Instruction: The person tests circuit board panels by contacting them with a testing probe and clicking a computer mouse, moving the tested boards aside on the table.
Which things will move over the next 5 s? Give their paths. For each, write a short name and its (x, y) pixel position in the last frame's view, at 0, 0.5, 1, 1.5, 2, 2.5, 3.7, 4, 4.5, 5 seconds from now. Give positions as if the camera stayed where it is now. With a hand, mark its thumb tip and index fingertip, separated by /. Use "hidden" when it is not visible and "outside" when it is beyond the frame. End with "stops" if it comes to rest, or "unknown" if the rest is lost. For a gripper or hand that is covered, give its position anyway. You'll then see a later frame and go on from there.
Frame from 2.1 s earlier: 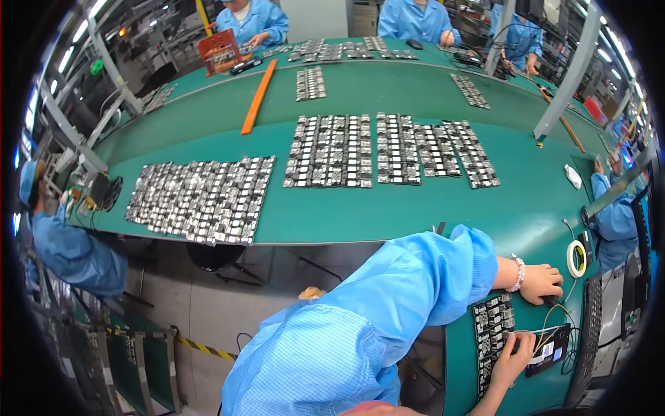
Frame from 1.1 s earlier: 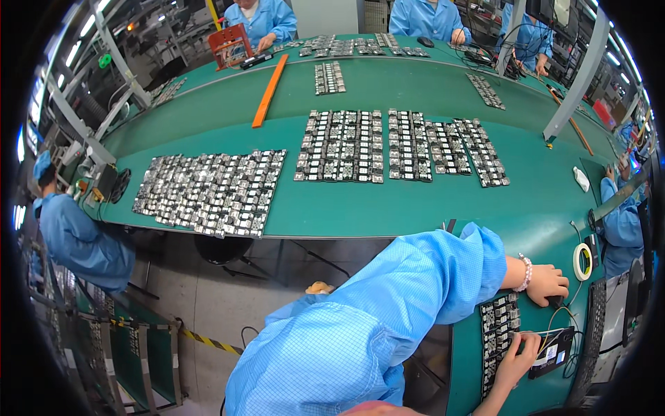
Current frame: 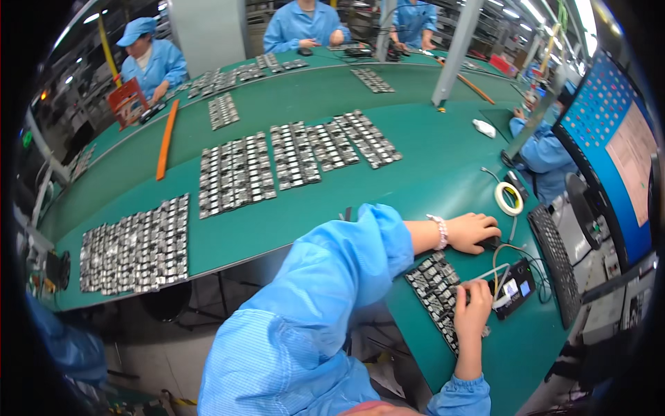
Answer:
left hand: (477, 250)/(497, 235) (475, 250)/(496, 233) (476, 250)/(496, 233) (476, 250)/(496, 234) (476, 250)/(497, 233) (475, 251)/(496, 234) (404, 125)/(394, 103) (396, 122)/(386, 98) (410, 129)/(398, 104) (457, 180)/(457, 155)

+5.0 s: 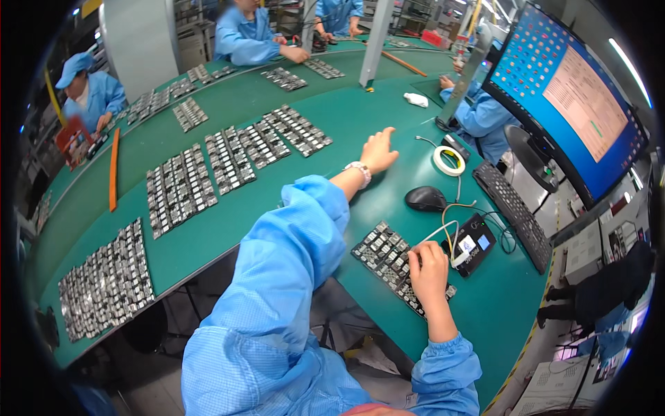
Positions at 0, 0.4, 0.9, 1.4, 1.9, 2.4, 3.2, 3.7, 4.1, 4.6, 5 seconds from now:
circuit board panel: (189, 114) (189, 114) (185, 103) (190, 103) (182, 109) (287, 105) (369, 182) (359, 176) stops
white test probe cable: (431, 235) (438, 240) (447, 252) (434, 238) (425, 235) (429, 236) (420, 226) (417, 232) (430, 232) (416, 223) (413, 219)
left hand: (394, 151)/(390, 128) (263, 100)/(253, 92) (185, 130)/(188, 119) (199, 116)/(201, 112) (197, 107)/(192, 110) (248, 141)/(250, 119) (397, 196)/(407, 162) (420, 216)/(435, 197) (425, 214)/(441, 200) stops
right hand: (411, 254)/(415, 255) (415, 256)/(419, 258) (411, 266)/(415, 263) (406, 258)/(411, 256) (401, 258)/(406, 257) (407, 254)/(412, 256) (403, 251)/(406, 249) (398, 255)/(402, 255) (407, 247)/(411, 246) (391, 238)/(397, 239) (387, 235)/(394, 237)

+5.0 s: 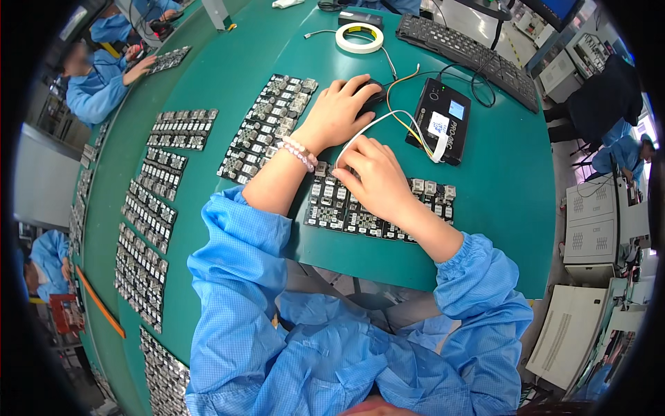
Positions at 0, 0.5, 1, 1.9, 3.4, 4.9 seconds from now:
white test probe cable: (355, 136) (340, 134) (340, 131) (352, 136) (341, 129) (360, 134)
right hand: (337, 174)/(346, 170) (326, 175)/(331, 169) (325, 172)/(328, 167) (338, 171)/(343, 167) (325, 170)/(328, 165) (345, 166)/(354, 163)

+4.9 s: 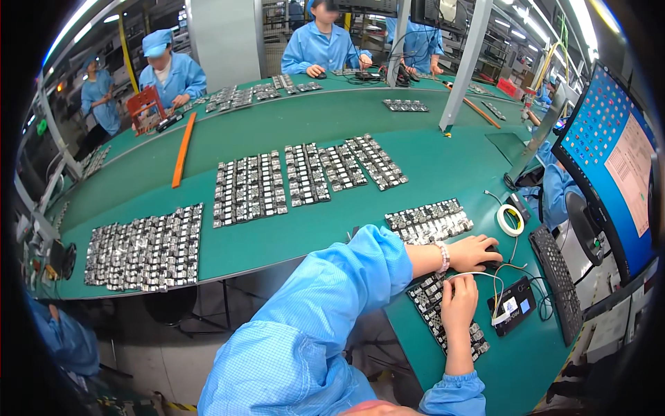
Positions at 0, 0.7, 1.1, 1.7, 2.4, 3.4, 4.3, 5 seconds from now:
left hand: (480, 270)/(499, 261) (481, 270)/(502, 258) (479, 271)/(502, 258) (479, 269)/(501, 257) (479, 269)/(501, 256) (479, 268)/(500, 254) (479, 252)/(498, 234) (484, 250)/(493, 242)
right hand: (445, 283)/(451, 286) (446, 284)/(451, 286) (446, 283)/(450, 286) (445, 283)/(449, 285) (447, 283)/(451, 287) (447, 283)/(451, 285) (433, 276)/(437, 275) (444, 283)/(448, 282)

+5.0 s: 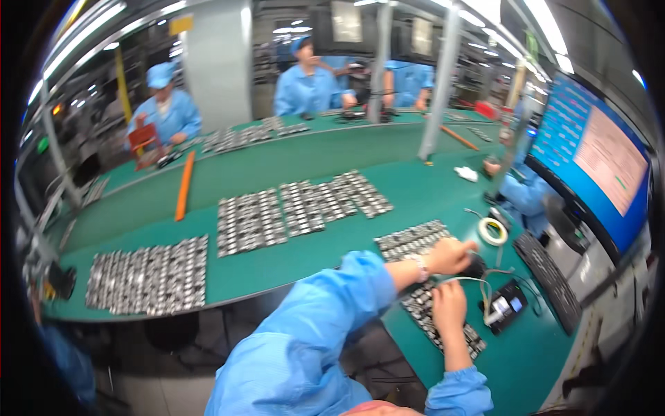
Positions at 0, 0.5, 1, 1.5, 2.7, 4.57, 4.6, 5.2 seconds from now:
circuit board panel: (439, 318) (439, 318) (439, 318) (439, 318) (439, 325) (287, 162) stops
circuit board panel: hidden hidden hidden (211, 170) (211, 170) (211, 170) (211, 170) (229, 164)
white test probe cable: (459, 278) (455, 276) (457, 278) (456, 277) (491, 282) (489, 307) (485, 306) (474, 300)
left hand: (467, 257)/(473, 248) (466, 259)/(472, 254) (464, 265)/(467, 260) (463, 265)/(463, 261) (413, 326)/(446, 300) (260, 163)/(254, 161) (249, 165)/(243, 163) (231, 175)/(214, 158)
right hand: (434, 292)/(438, 290) (435, 290)/(439, 290) (433, 290)/(438, 290) (431, 290)/(435, 288) (478, 281)/(479, 283) (478, 312)/(479, 316) (478, 313)/(479, 316) (460, 305)/(462, 307)

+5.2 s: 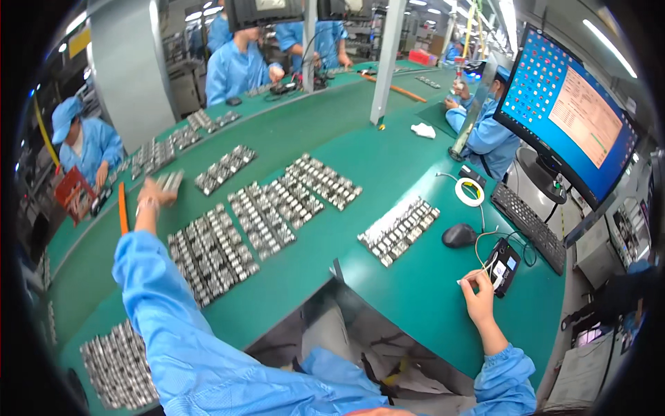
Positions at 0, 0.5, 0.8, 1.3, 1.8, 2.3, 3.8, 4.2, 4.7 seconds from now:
circuit board panel: (168, 186) (375, 286) (407, 317) (431, 326) (445, 322) (448, 312) (447, 305) stops
white test probe cable: (476, 275) (470, 271) (471, 275) (469, 268) (478, 270) (490, 271) (493, 292) (483, 294) (483, 285)
left hand: (174, 197)/(151, 183) (316, 320)/(324, 270) (364, 356)/(359, 311) (390, 374)/(398, 328) (418, 364)/(437, 344) (424, 326)/(439, 286) (456, 254)/(471, 228) (453, 254)/(466, 230) (452, 251)/(463, 227)
right hand: (463, 282)/(465, 284) (455, 282)/(457, 282) (454, 287)/(456, 287) (454, 284)/(458, 287) (463, 281)/(464, 283) (478, 282)/(480, 282) (482, 314)/(487, 314) (475, 314)/(481, 316) (473, 312)/(480, 313)

